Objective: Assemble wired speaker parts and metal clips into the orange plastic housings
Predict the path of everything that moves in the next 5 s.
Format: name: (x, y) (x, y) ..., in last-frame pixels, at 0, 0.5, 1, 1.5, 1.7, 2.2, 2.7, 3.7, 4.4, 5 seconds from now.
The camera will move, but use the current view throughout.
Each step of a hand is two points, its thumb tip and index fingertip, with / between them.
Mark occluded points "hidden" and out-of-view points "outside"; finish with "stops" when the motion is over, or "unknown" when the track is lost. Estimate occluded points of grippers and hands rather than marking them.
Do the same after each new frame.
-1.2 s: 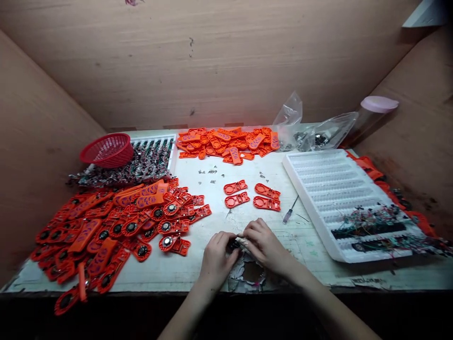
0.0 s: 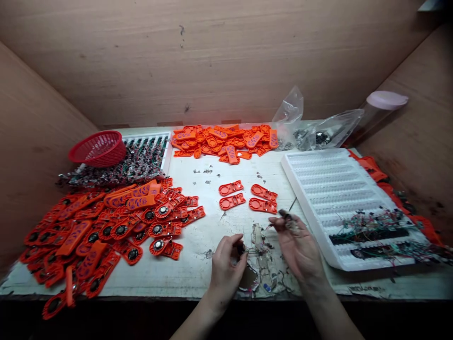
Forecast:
orange plastic housing: (232, 201) (241, 219) (238, 231) (246, 230) (245, 228) (247, 228) (248, 226) (248, 222) stops
small black wired speaker: (285, 217) (264, 227) (253, 232) (244, 235) (242, 233) hidden hidden hidden hidden hidden
small black wired speaker: (239, 251) (245, 271) stops
left hand: (244, 255)/(245, 239) (235, 221)/(236, 213) (240, 238)/(242, 227) (240, 238)/(245, 226) (240, 238)/(245, 228) (240, 232)/(241, 231) (252, 237)/(256, 225) (251, 234)/(253, 227) (245, 235)/(249, 233) (249, 238)/(251, 230)
right hand: (288, 223)/(285, 218) (265, 230)/(261, 224) (243, 235)/(240, 228) (252, 239)/(246, 241) (250, 238)/(246, 238) (260, 249)/(263, 245) (260, 233)/(261, 233) (262, 227)/(261, 229) (257, 223)/(263, 234) (257, 230)/(263, 238)

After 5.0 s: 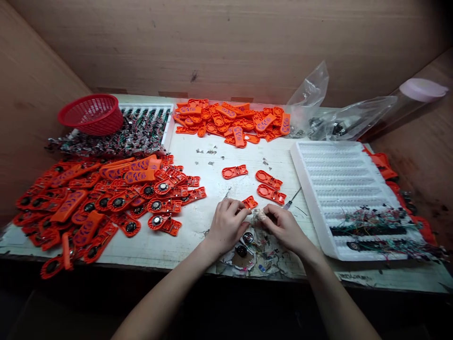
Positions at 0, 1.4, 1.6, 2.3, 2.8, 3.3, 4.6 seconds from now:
left hand: (249, 221)/(251, 214) (244, 220)/(251, 214) (244, 220)/(251, 214) (244, 219)/(249, 214) (243, 219)/(248, 216) (243, 219)/(249, 216) (243, 250)/(239, 240)
right hand: (258, 214)/(263, 222) (260, 209)/(262, 215) (262, 212)/(263, 216) (259, 209)/(263, 213) (259, 210)/(262, 213) (256, 209)/(255, 211) (249, 236)/(256, 237)

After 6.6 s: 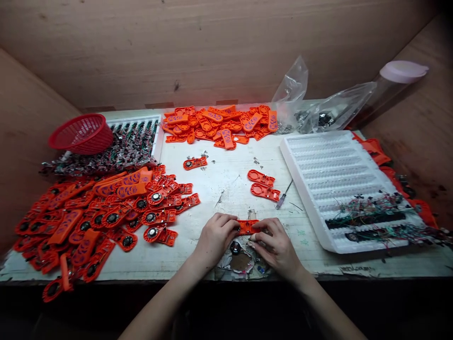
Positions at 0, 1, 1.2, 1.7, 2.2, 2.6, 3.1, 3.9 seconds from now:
left hand: (238, 231)/(241, 228) (250, 235)/(252, 232) (247, 232)/(250, 232) (245, 228)/(247, 229) (246, 235)/(249, 233) (244, 234)/(248, 231) (244, 235)/(246, 234) (244, 235)/(245, 234)
right hand: (254, 241)/(252, 242) (261, 233)/(260, 232) (265, 238)/(260, 229) (262, 234)/(261, 239) (260, 233)/(265, 243) (260, 226)/(263, 236) (257, 226)/(262, 237) (253, 230)/(258, 240)

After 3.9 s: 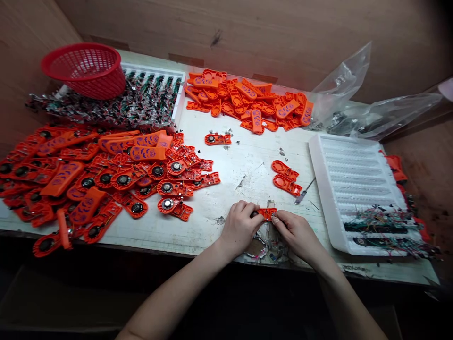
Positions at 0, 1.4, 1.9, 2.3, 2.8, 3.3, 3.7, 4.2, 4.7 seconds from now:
orange plastic housing: (264, 214) (250, 201) (203, 213) stops
orange plastic housing: (287, 185) (287, 185) (287, 185) (272, 203) (266, 216) (266, 215) (266, 217) (275, 220) (277, 220)
small black wired speaker: (251, 232) (251, 232) (272, 226) (289, 221) (268, 220) hidden hidden hidden hidden
left hand: (264, 221)/(263, 221) (243, 207)/(247, 198) (267, 207)/(276, 200) (269, 207)/(270, 206) (261, 220)/(265, 216) (264, 221)/(268, 217) (262, 220)/(263, 220) (280, 227)/(284, 220) (279, 226)/(284, 225)
right hand: (273, 218)/(277, 228) (278, 220)/(286, 223) (269, 231)/(262, 232) (300, 221)/(297, 228) (272, 223)/(268, 222) (275, 229)/(276, 232) (285, 230)/(283, 221) (295, 228)/(288, 227) (298, 236)/(293, 232)

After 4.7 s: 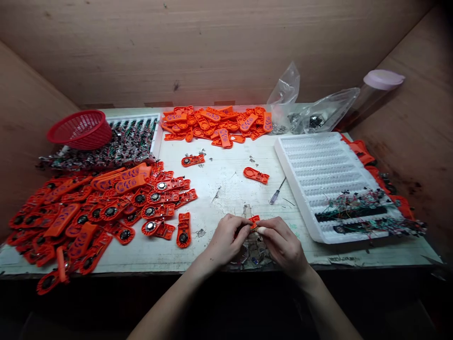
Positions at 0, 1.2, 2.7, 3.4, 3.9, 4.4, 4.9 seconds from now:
orange plastic housing: (249, 224) (248, 227) (244, 227) stops
small black wired speaker: hidden hidden (236, 230) (233, 232) (232, 231) (233, 230) (213, 211)
left hand: (249, 229)/(254, 227) (252, 233)/(253, 235) (244, 237)/(247, 235) (243, 237)/(245, 236) (243, 235)/(245, 238) (243, 235)/(246, 236) (242, 236)/(243, 231)
right hand: (265, 235)/(255, 232) (261, 231)/(260, 240) (259, 227)/(264, 235) (256, 226)/(262, 234) (255, 228)/(257, 234) (253, 228)/(254, 233) (256, 229)/(266, 230)

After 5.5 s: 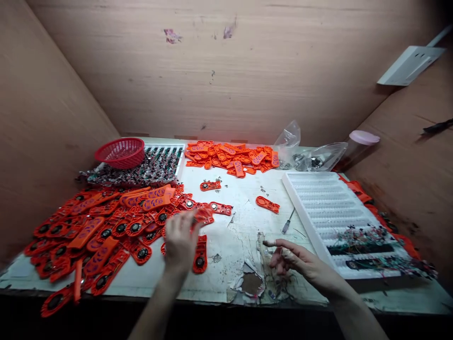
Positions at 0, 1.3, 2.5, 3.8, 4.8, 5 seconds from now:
orange plastic housing: (268, 204) (268, 204) (268, 204) (268, 204) (262, 262) (257, 255)
small black wired speaker: hidden hidden hidden (390, 249) (286, 268) (266, 258)
left hand: (205, 226)/(202, 213) (208, 193)/(206, 186) (281, 234)/(286, 227) (368, 257)/(373, 251) (261, 273)/(265, 250) (257, 262)/(264, 248)
right hand: (281, 251)/(267, 249) (224, 214)/(221, 211) (316, 259)/(313, 259) (417, 262)/(403, 251) (278, 271)/(276, 258) (272, 266)/(264, 254)

